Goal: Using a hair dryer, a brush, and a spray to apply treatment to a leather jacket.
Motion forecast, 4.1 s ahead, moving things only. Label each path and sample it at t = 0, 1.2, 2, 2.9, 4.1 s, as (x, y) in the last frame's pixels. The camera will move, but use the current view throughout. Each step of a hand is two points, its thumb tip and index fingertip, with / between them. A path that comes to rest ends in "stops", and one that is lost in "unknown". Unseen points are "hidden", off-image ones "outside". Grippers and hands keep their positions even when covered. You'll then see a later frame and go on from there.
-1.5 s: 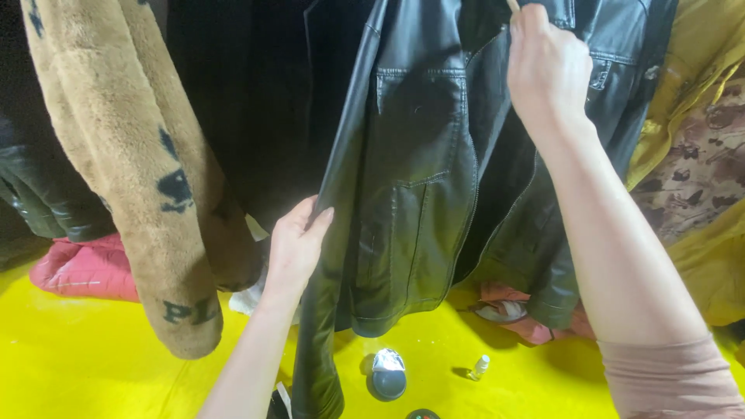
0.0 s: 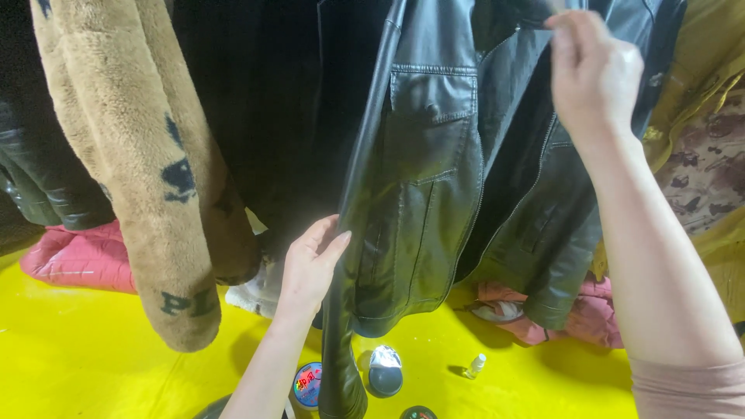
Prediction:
wooden-handled applicator brush with blue tip: (552, 7) (544, 48) (530, 46) (490, 123) (465, 417)
black leather jacket: (456, 175) (456, 177) (455, 176) (457, 180) (449, 202)
left hand: (349, 237)/(340, 221) (338, 239)/(326, 227) (332, 249)/(323, 237) (327, 282)/(314, 273) (319, 355)/(304, 350)
right hand: (565, 29)/(552, 28) (563, 77)/(552, 85) (563, 79)/(543, 88) (511, 149)/(504, 150) (477, 382)/(493, 352)

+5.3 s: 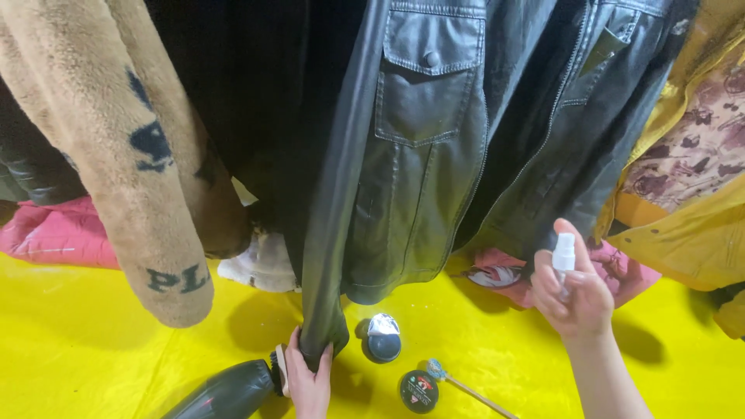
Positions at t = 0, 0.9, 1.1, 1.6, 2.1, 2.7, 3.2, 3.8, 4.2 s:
small spray bottle: (563, 263) (519, 269) (519, 241) (577, 44) hidden hidden (505, 105) (472, 318) (475, 322)
left hand: (326, 343)/(297, 331) (335, 355)/(304, 338) (338, 357)/(306, 339) (332, 355)/(305, 339) (362, 359)/(346, 345) (352, 353)/(335, 345) (344, 357)/(328, 339) (330, 318)/(311, 300) (304, 245)/(276, 221)
right hand: (573, 269)/(555, 234) (513, 271)/(516, 241) (517, 241)/(510, 219) (555, 51)/(564, 13) outside outside (494, 112)/(489, 115) (458, 325)/(463, 313) (469, 407)/(475, 396)

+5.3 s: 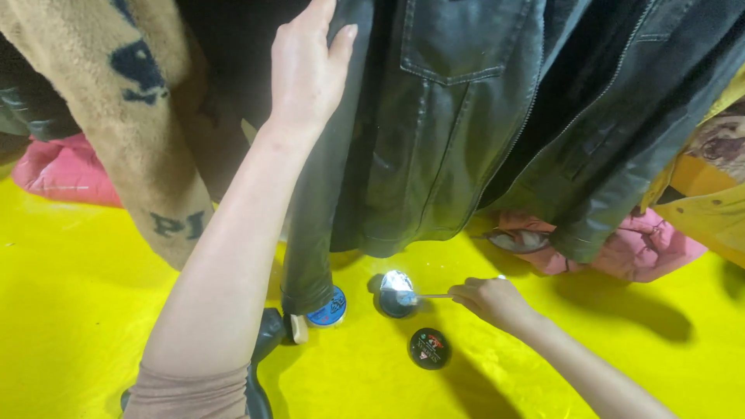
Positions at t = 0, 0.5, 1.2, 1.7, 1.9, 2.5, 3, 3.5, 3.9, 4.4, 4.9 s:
wooden-handled applicator brush with blue tip: (442, 296) outside outside outside outside outside outside outside outside outside outside
black leather jacket: (489, 99) (494, 82) (496, 73) stops
left hand: (351, 30)/outside (350, 33)/(345, 9) (356, 53)/(350, 24) (350, 61)/(341, 31) (351, 64)/(344, 36) (350, 80)/(349, 60) (351, 88)/(348, 67) (349, 103)/(344, 82) (358, 126)/(346, 103) (351, 177)/(336, 157) (344, 193)/(335, 182)
right hand: (454, 297)/(450, 291) (643, 77)/(632, 49) outside outside outside outside outside outside outside outside outside

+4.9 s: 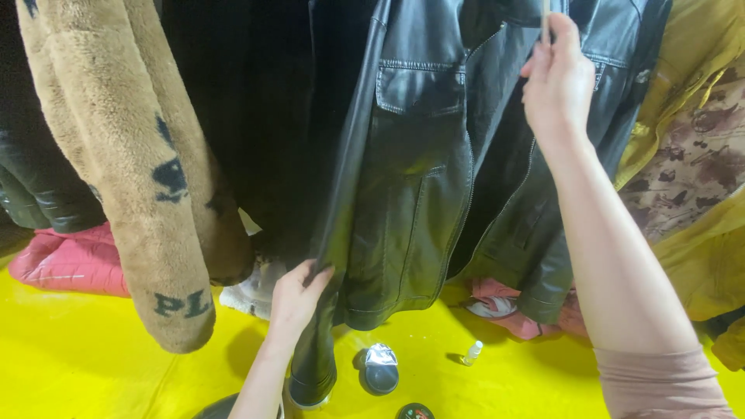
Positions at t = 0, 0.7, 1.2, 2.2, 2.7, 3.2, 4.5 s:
wooden-handled applicator brush with blue tip: (546, 23) (512, 23) (519, 30) (531, 43) (567, 33) (481, 126) (494, 74)
left hand: (331, 270)/(323, 261) (395, 150)/(403, 120) (377, 152)/(368, 118) (379, 156)/(366, 121) (340, 151)/(349, 119) (304, 141)/(310, 130) (304, 136)/(305, 135)
right hand: (538, 49)/(531, 17) (533, 43)/(524, 7) (565, 28)/(540, 44) (554, 78)/(553, 58) (558, 63)/(549, 39) (467, 163)/(472, 151) (498, 115)/(497, 100)

